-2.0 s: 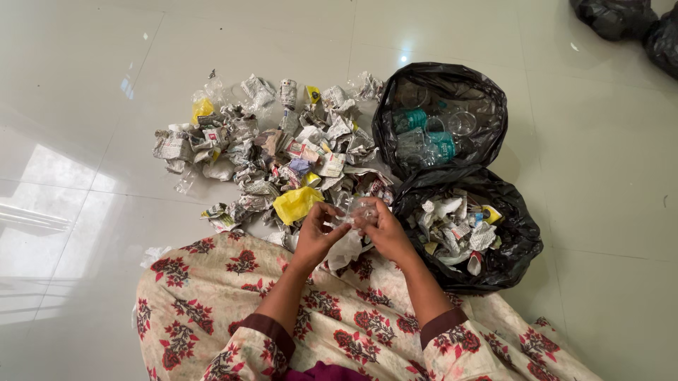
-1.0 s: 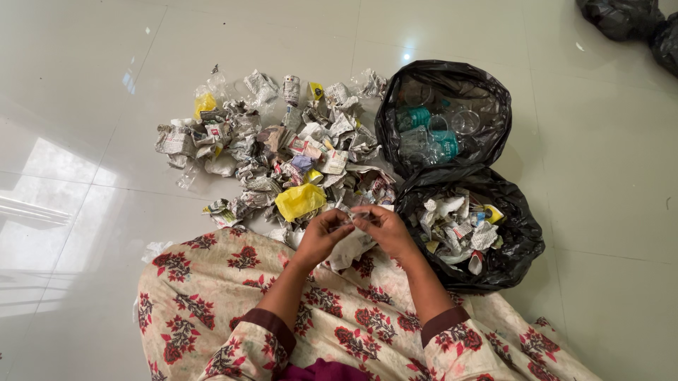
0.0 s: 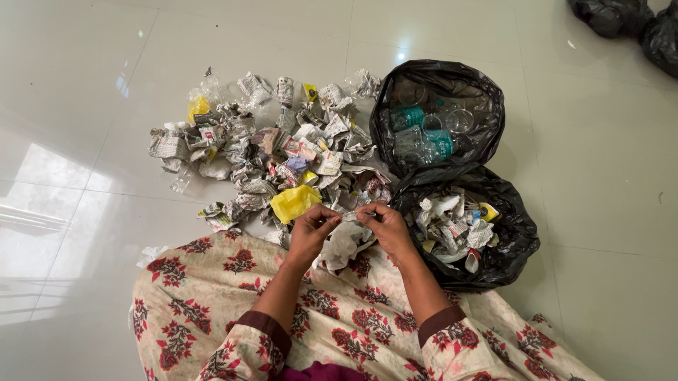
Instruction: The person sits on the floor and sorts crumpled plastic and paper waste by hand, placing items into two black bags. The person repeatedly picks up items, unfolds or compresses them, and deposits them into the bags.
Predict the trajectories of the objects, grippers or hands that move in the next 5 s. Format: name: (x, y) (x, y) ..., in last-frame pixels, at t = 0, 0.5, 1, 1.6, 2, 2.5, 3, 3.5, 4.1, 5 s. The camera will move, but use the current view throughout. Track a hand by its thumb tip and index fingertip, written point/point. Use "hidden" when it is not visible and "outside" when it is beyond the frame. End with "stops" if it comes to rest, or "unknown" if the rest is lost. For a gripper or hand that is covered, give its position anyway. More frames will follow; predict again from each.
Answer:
clear plastic wrapper: (349, 217) (347, 216) (343, 216) (387, 171) (430, 146) hidden hidden hidden hidden hidden
white tissue paper: (340, 247) (340, 247) (340, 247) (340, 247) (340, 247) (340, 247) (340, 247) (340, 247) (354, 230) (350, 227)
left hand: (339, 219)/(339, 220) (333, 215)/(332, 217) (329, 212)/(327, 213) (327, 211)/(327, 206) (330, 216)/(330, 212) (332, 218)/(331, 217) (338, 222)/(336, 220) (343, 225)/(341, 223) (338, 227)/(337, 226) (346, 229)/(348, 218)
right hand: (358, 215)/(357, 214) (361, 216)/(359, 212) (357, 220)/(356, 214) (400, 194)/(402, 188) (433, 166)/(433, 161) (415, 145)/(413, 134) (366, 223)/(361, 217) (358, 242)/(357, 208) (385, 208)/(383, 206) (382, 201)/(375, 197)

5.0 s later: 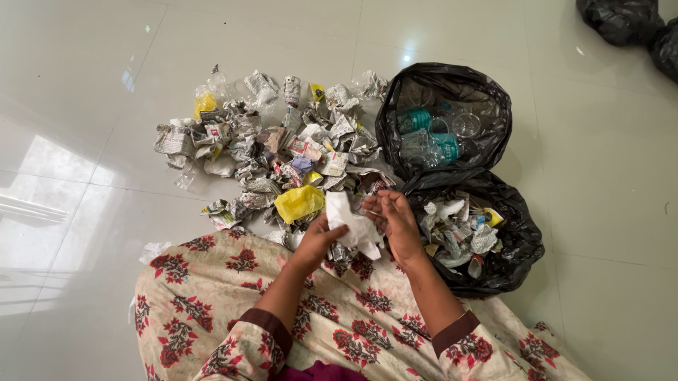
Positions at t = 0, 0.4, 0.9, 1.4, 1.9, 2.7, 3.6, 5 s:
white tissue paper: (353, 225) (337, 204) (360, 200) (361, 200) (363, 198) (349, 216) (368, 218) (351, 209)
left hand: (348, 227)/(350, 216) (346, 223)/(345, 209) (329, 213)/(313, 188) (336, 218)/(331, 192) (324, 211)/(326, 205) (308, 199)/(311, 198) (338, 216)/(333, 202) (334, 210)/(336, 208)
right hand: (385, 201)/(378, 196) (353, 226)/(356, 216) (402, 198)/(398, 197) (401, 200)/(395, 194) (397, 203)/(397, 190) (380, 214)/(384, 194) (412, 195)/(414, 197) (370, 218)/(371, 200)

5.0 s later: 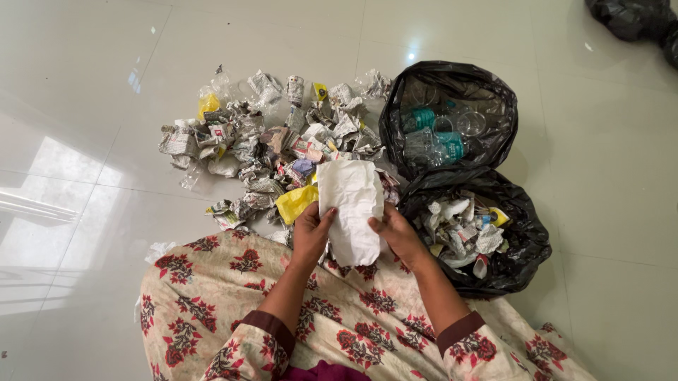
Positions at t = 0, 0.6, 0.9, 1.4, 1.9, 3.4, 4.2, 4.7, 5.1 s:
white tissue paper: (351, 210) (363, 225) (356, 235) (352, 228) (364, 222) (365, 229) (410, 207) (427, 199) (440, 194)
left hand: (334, 211)/(336, 209) (336, 219)/(337, 213) (320, 218)/(330, 216) (334, 218)/(330, 202) (340, 220)/(341, 211) (352, 230)/(347, 224) (352, 232)/(348, 225) (353, 236)/(350, 232) (354, 239)/(350, 235)
right hand: (370, 218)/(371, 201) (378, 219)/(374, 209) (388, 218)/(374, 216) (365, 228)/(378, 193) (378, 217)/(378, 209) (378, 218)/(370, 215) (408, 202)/(406, 194) (455, 177)/(441, 180) (472, 171)/(458, 172)

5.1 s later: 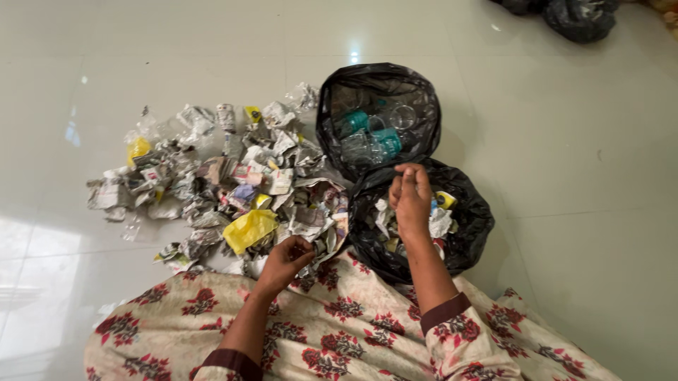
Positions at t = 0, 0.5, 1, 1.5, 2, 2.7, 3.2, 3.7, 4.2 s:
white tissue paper: (388, 193) (402, 184) (414, 173) (418, 174) (428, 178) (425, 196) (430, 190) hidden hidden
left hand: (313, 254)/(309, 250) (313, 259)/(310, 255) (312, 259)/(309, 256) (316, 263)/(314, 257) (316, 263)/(313, 258) (316, 265)/(313, 258) (314, 267)/(310, 259) (307, 273)/(304, 267) (279, 251)/(278, 250)
right hand: (409, 168)/(397, 171) (403, 183)/(404, 167) (416, 178)/(418, 169) (426, 176)/(423, 173) (435, 185)/(433, 181) (414, 211)/(423, 199) (436, 199)/(441, 185) (373, 186)/(369, 180) (307, 220)/(301, 217)

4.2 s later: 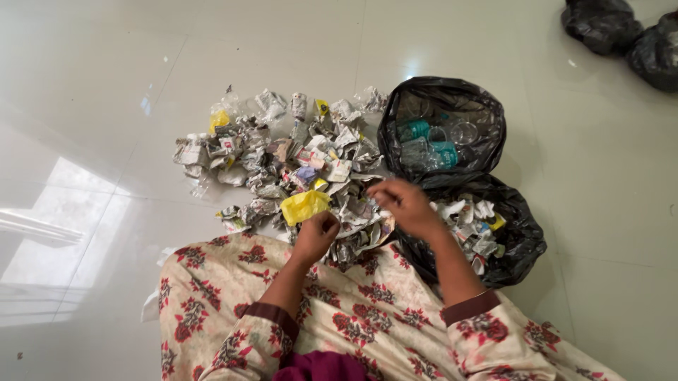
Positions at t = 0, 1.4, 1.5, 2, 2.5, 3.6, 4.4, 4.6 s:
left hand: (338, 225)/(336, 225) (346, 232)/(343, 233) (349, 231)/(347, 231) (352, 236)/(349, 234) (338, 230)/(339, 226) (344, 215)/(342, 224) (346, 210)/(351, 213) (339, 203)/(343, 203)
right hand: (377, 197)/(370, 194) (399, 189)/(391, 171) (415, 185)/(405, 172) (456, 177)/(453, 172) (344, 227)/(337, 212) (362, 212)/(369, 207) (368, 209)/(368, 222) (369, 210)/(375, 222)

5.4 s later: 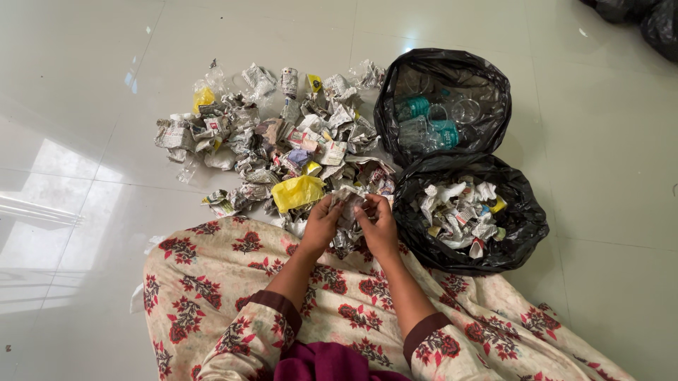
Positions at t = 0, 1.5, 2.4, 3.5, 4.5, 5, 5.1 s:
left hand: (342, 202)/(349, 203) (346, 213)/(343, 205) (344, 217)/(345, 208) (337, 209)/(335, 203) (353, 221)/(353, 207) (346, 212)/(344, 213) (347, 214)/(346, 215)
right hand: (356, 209)/(363, 201) (354, 216)/(358, 209) (350, 219)/(354, 206) (351, 223)/(346, 208) (358, 216)/(358, 212) (353, 215)/(351, 213) (353, 214)/(351, 215)

